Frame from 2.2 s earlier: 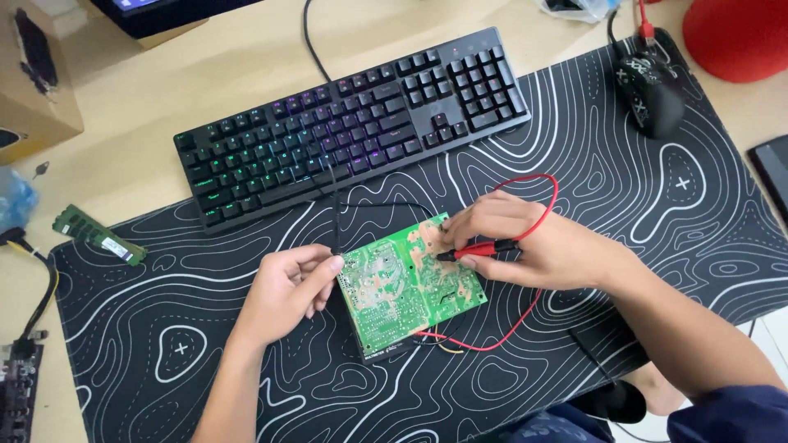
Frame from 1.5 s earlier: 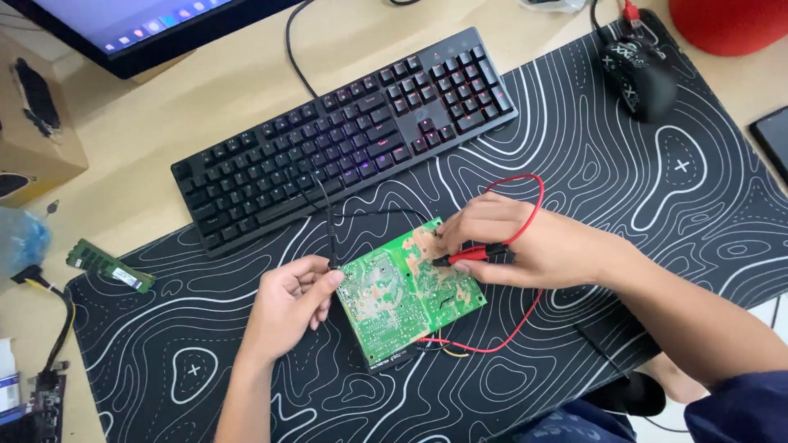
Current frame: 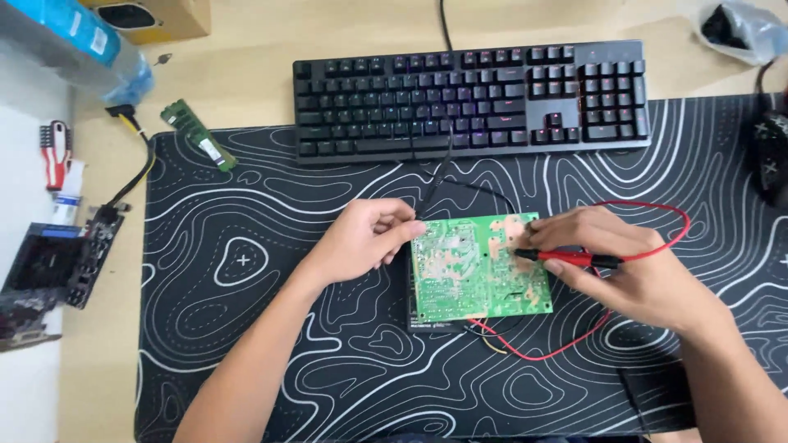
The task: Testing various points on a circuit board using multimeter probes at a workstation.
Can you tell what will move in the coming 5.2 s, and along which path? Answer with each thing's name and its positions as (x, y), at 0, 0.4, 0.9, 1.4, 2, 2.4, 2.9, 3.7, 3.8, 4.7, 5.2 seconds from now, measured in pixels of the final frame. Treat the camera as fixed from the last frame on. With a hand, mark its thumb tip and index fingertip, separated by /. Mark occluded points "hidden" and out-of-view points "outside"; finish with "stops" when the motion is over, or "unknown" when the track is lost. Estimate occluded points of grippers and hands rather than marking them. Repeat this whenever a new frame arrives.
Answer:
red multimeter probe: (566, 257) (567, 262) (562, 275) (560, 277) (555, 282) (554, 287) (550, 283) stops
black multimeter probe: (428, 198) (430, 196) (423, 202) (422, 203) (421, 203) (419, 198) (410, 195) (415, 201) (418, 203) (430, 204) (433, 204)
left hand: (422, 228)/(417, 240) (422, 227)/(416, 240) (420, 227)/(409, 241) (420, 232)/(410, 240) (421, 230)/(411, 247) (417, 224)/(412, 244) (415, 222)/(409, 246) (414, 226)/(431, 223) (414, 227)/(429, 225) (419, 228)/(431, 223) (422, 226)/(437, 216)
right hand: (549, 269)/(536, 251) (548, 277)/(531, 256) (539, 294)/(521, 268) (540, 294)/(523, 268) (536, 300)/(523, 277) (538, 307)/(520, 280) (544, 294)/(519, 277) stops

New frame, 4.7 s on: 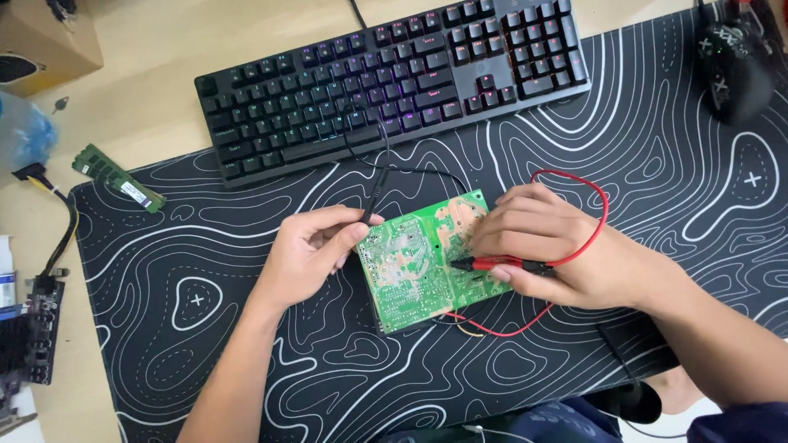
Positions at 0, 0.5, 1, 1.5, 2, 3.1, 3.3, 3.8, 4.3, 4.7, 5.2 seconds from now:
red multimeter probe: (499, 263) (499, 264) (497, 258) (502, 253) (501, 252) (501, 250) (501, 250) (500, 248) (503, 252) (497, 251) (503, 255)
right hand: (491, 277)/(469, 260) (490, 275)/(470, 261) (489, 267)/(467, 247) (493, 258)/(473, 241) (493, 258)/(473, 241) (498, 255)/(478, 239) (497, 256)/(478, 237) (493, 258)/(466, 233) (499, 260)/(473, 243) (495, 260)/(471, 243) (495, 261)/(479, 253)

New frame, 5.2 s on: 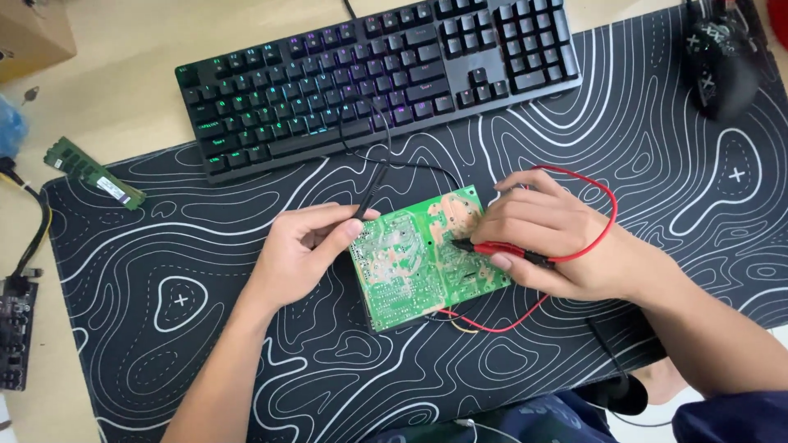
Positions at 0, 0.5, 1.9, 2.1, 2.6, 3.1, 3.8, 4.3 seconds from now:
black multimeter probe: (368, 196) (353, 194) (360, 194) (360, 195) (359, 195) (348, 193) (333, 190) (363, 199)
right hand: (492, 257)/(476, 249) (500, 259)/(491, 255) (503, 260)/(507, 256) (503, 262)/(513, 260) (503, 259)/(515, 254) (505, 256)/(519, 260) stops

